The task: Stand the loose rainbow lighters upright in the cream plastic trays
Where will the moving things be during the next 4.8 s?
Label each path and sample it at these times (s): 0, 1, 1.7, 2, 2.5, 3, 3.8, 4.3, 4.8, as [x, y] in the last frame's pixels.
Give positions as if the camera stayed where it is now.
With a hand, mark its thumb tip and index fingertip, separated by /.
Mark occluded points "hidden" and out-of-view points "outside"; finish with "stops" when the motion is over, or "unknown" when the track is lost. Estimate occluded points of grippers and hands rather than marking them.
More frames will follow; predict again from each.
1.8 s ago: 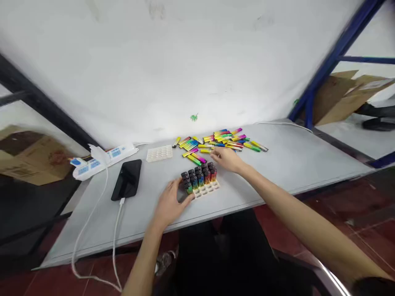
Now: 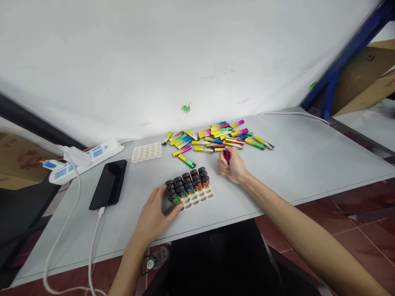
magenta-yellow lighter: [226, 156] [219, 160] [186, 203] [184, 198] stops
red-yellow lighter: hidden hidden hidden hidden hidden [222, 147] [229, 148] [233, 150] [233, 150]
right hand: [225, 143]/[228, 161] [221, 146]/[214, 159] [188, 208]/[185, 200] [185, 204]/[182, 197] [222, 146]/[220, 143] [224, 140]/[225, 142] [231, 135]/[223, 150] [231, 137]/[234, 155] [232, 137]/[234, 154]

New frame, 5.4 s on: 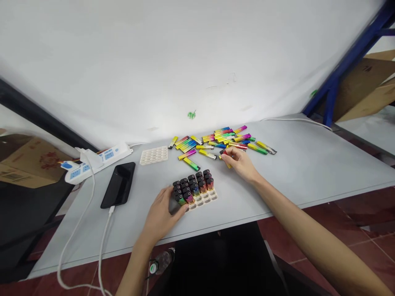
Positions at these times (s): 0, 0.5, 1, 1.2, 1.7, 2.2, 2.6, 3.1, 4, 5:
red-yellow lighter: [226, 160] [202, 193] [198, 193] stops
red-yellow lighter: hidden hidden hidden hidden [243, 144] [246, 140] [233, 156] [233, 156] [236, 158] [236, 158]
right hand: [222, 155]/[225, 158] [205, 198]/[202, 187] [200, 197]/[201, 195] [199, 200]/[197, 196] [242, 146]/[242, 144] [244, 139]/[246, 133] [231, 144]/[230, 145] [228, 148]/[225, 149] [234, 147]/[235, 164] [234, 148]/[234, 164]

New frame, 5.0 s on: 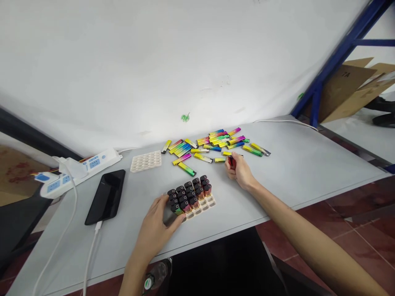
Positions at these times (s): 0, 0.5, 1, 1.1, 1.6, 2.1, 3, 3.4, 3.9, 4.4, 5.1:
red-yellow lighter: [233, 162] [223, 163] [219, 168] [219, 168] [214, 192] [202, 196] stops
blue-yellow lighter: [220, 160] [220, 160] [220, 160] [220, 160] [220, 160] [220, 160] [220, 160] [231, 156] [234, 162] [238, 163] [238, 163]
right hand: [231, 152]/[231, 167] [222, 160]/[224, 163] [218, 163]/[220, 166] [218, 163]/[220, 165] [220, 197]/[217, 188] [207, 203]/[203, 197] [227, 163]/[227, 159] [230, 152]/[232, 154] [235, 150]/[227, 162] [236, 150]/[237, 170] [236, 152]/[238, 170]

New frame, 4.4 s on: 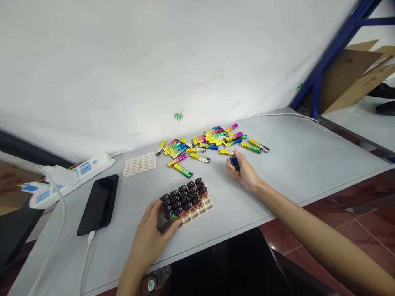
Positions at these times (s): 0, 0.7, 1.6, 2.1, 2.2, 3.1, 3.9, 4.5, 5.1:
blue-yellow lighter: [235, 163] [235, 163] [221, 183] [208, 197] stops
silver-yellow lighter: [226, 153] [226, 153] [226, 153] [226, 153] [226, 153] [226, 153] [231, 164] [238, 160] [241, 158]
right hand: [233, 150]/[235, 170] [233, 151]/[236, 170] [221, 179]/[221, 176] [211, 200]/[210, 191] [211, 202]/[209, 193] [234, 157]/[237, 154] [227, 152]/[223, 157] [237, 146]/[235, 165] [240, 145]/[242, 164]

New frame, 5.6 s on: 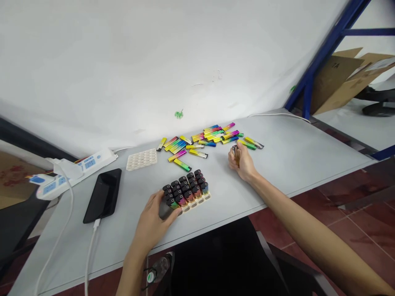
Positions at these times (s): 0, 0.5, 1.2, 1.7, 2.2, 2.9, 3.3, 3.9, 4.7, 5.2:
silver-yellow lighter: [236, 153] [221, 182] [176, 212] stops
green-yellow lighter: [183, 165] [183, 165] [183, 165] [183, 165] [183, 165] [213, 156] [208, 156] [213, 157] [214, 158] [206, 159]
left hand: [177, 206]/[167, 194] [181, 214]/[168, 190] [179, 212]/[170, 189] [181, 214]/[169, 190] [180, 212]/[168, 190] stops
right hand: [237, 141]/[234, 159] [219, 181]/[222, 179] [175, 219]/[176, 211] [186, 165]/[187, 166] [192, 173]/[193, 170] [207, 146]/[208, 149] [206, 148]/[202, 155] [211, 144]/[211, 161] [211, 148]/[214, 162] [201, 154]/[206, 157]

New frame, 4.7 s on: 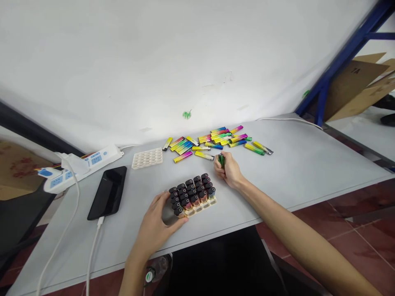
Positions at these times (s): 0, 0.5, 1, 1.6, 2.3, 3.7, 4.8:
green-yellow lighter: [222, 161] [213, 162] [211, 164] [220, 165] [188, 209] stops
silver-yellow lighter: [204, 155] [204, 155] [204, 155] [204, 155] [204, 155] [220, 163] [227, 156]
right hand: [220, 151]/[222, 165] [209, 157]/[214, 159] [207, 161]/[213, 161] [224, 163]/[229, 153] [191, 223]/[187, 215] [216, 152]/[212, 158] [225, 148]/[227, 164]

